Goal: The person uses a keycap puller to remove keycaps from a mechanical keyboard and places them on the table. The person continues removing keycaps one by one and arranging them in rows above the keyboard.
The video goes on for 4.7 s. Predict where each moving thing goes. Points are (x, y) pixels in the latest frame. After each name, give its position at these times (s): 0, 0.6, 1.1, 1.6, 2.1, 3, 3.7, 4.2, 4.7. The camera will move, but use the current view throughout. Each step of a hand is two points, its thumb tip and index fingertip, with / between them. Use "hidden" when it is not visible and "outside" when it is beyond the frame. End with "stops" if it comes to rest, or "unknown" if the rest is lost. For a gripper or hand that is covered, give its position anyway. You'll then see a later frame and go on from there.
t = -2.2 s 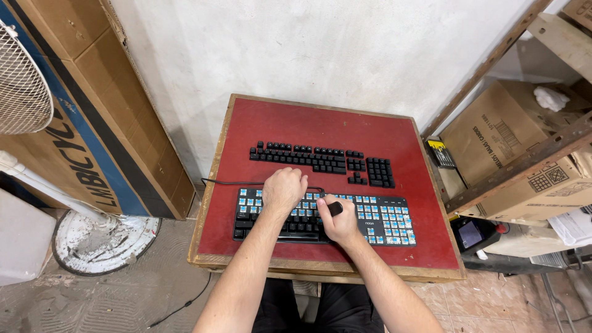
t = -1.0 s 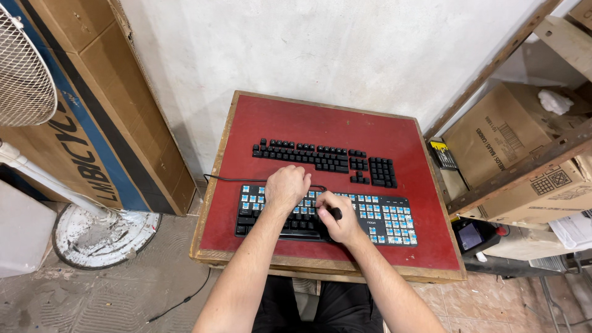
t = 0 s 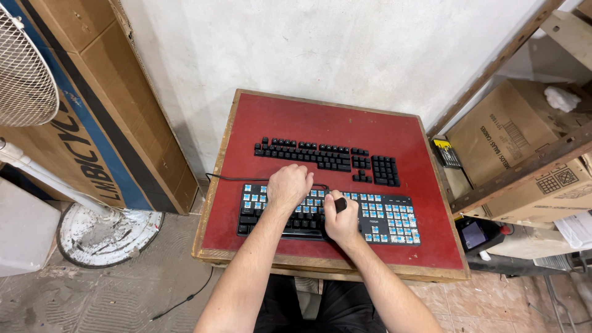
black-handled wire keycap puller: (340, 204) (364, 186) (359, 186) (360, 185) (361, 185) (362, 185) (377, 188) stops
black keycap: hidden (326, 182) (320, 185) (311, 175) (310, 169) hidden hidden hidden hidden
left hand: (312, 176)/(302, 180) (316, 191)/(320, 178) (320, 193)/(322, 181) (313, 183)/(313, 174) (313, 175)/(311, 167) (313, 172)/(311, 169) (313, 171)/(312, 171) (314, 170)/(311, 171) (319, 174)/(320, 173)
right hand: (330, 194)/(326, 210) (357, 174)/(347, 183) (350, 172)/(340, 185) (348, 171)/(339, 187) (348, 172)/(340, 189) (349, 173)/(340, 189) (369, 175)/(356, 191) stops

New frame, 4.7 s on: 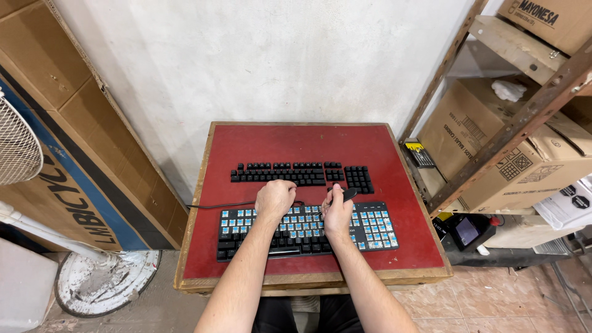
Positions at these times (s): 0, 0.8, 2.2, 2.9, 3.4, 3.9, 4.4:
black-handled wire keycap puller: (346, 195) (356, 182) (346, 182) (351, 187) (310, 208) (299, 221) (307, 216)
left hand: (293, 191)/(295, 189) (285, 188)/(281, 187) (284, 191)/(281, 190) (285, 190)/(283, 189) (274, 197)/(270, 199) stops
right hand: (337, 185)/(327, 202) (350, 173)/(347, 188) (336, 183)/(332, 194) (342, 178)/(335, 193) (296, 202)/(300, 220) (283, 214)/(292, 225) (291, 207)/(296, 224)

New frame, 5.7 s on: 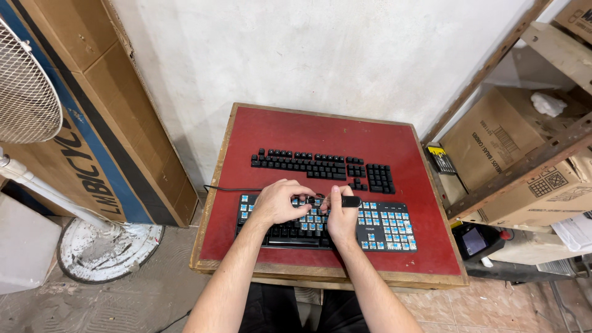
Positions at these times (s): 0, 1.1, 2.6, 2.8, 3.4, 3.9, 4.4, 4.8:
black keycap: (311, 201) (301, 176) stops
left hand: (309, 209)/(313, 195) (302, 182)/(300, 175) (301, 179)/(300, 181) stops
right hand: (337, 184)/(329, 199) (336, 185)/(330, 201) (335, 186)/(329, 201) (335, 186)/(328, 202) (335, 186)/(328, 201) (335, 186)/(328, 202) (334, 186)/(328, 202) (326, 191)/(322, 209)

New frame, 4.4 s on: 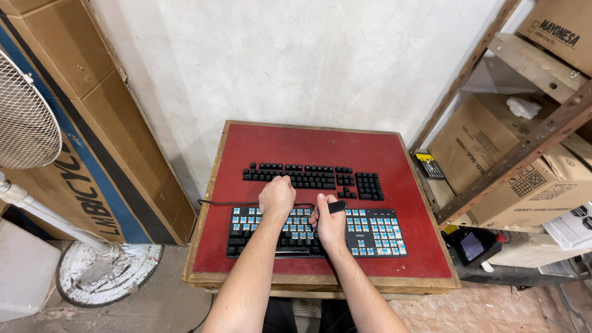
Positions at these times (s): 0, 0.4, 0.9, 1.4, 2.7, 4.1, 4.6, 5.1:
black-handled wire keycap puller: (335, 207) (327, 209) (308, 227) (308, 232) (295, 223) (334, 195) (307, 194) (303, 190)
left hand: (290, 190)/(289, 192) (289, 191)/(288, 194) (283, 196)/(278, 199) (284, 195)/(279, 197) (285, 194)/(279, 197) (290, 204)/(293, 194) (289, 197)/(293, 190) (290, 198)/(291, 194)
right hand: (320, 194)/(315, 210) (312, 199)/(310, 217) (287, 221)/(297, 229) (292, 230)/(295, 227) (281, 218)/(291, 224) (322, 183)/(314, 201) (291, 194)/(296, 194) (293, 193)/(296, 195)

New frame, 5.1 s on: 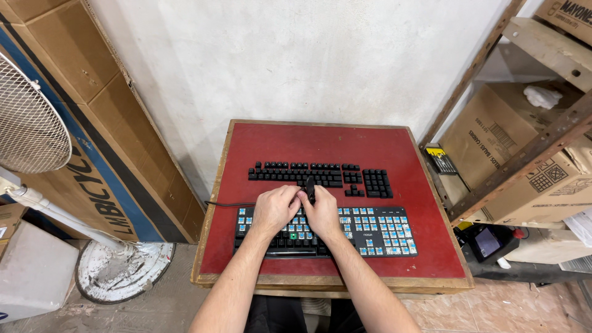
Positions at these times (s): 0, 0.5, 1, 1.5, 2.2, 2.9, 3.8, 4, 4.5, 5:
black-handled wire keycap puller: (310, 189) (317, 190) (316, 189) (316, 190) (315, 190) (315, 190) (311, 191) (312, 191) (322, 189) (322, 189)
black keycap: (302, 191) hidden hidden hidden hidden hidden (296, 191) (297, 192) (289, 190) hidden
blue keyboard switch: (293, 195) (293, 194) (290, 213) hidden hidden hidden (299, 234) stops
left hand: (297, 196)/(298, 192) (293, 197)/(294, 191) (287, 218)/(290, 211) (289, 233)/(289, 233) (290, 235)/(289, 235) (293, 236)/(291, 236) (292, 196)/(298, 187) (296, 197)/(300, 188) (288, 192)/(290, 188) (289, 189)/(287, 184)

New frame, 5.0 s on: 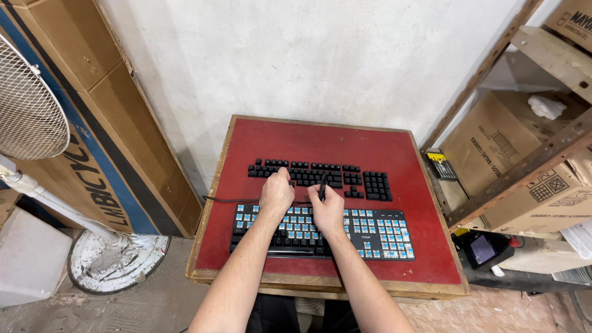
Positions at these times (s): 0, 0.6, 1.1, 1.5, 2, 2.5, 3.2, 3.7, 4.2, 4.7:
black-handled wire keycap puller: (323, 189) (323, 190) (323, 189) (323, 189) (319, 188) (281, 172) (277, 200) (280, 212) (281, 193) (295, 176)
left hand: (289, 188)/(287, 183) (290, 186)/(288, 184) (292, 185)/(289, 184) (292, 186)/(289, 185) (310, 177)/(306, 176) (289, 166)/(295, 176) (274, 180)/(283, 203) (277, 190)/(286, 211) (274, 170)/(287, 192) (305, 167)/(308, 175)
right hand: (310, 191)/(309, 191) (311, 191)/(310, 192) (310, 192)/(310, 192) (311, 191)/(310, 192) (308, 191)/(304, 201) (312, 190)/(304, 195) (309, 187)/(303, 195) (309, 186)/(303, 194) (308, 188)/(302, 196) (292, 198)/(293, 198)

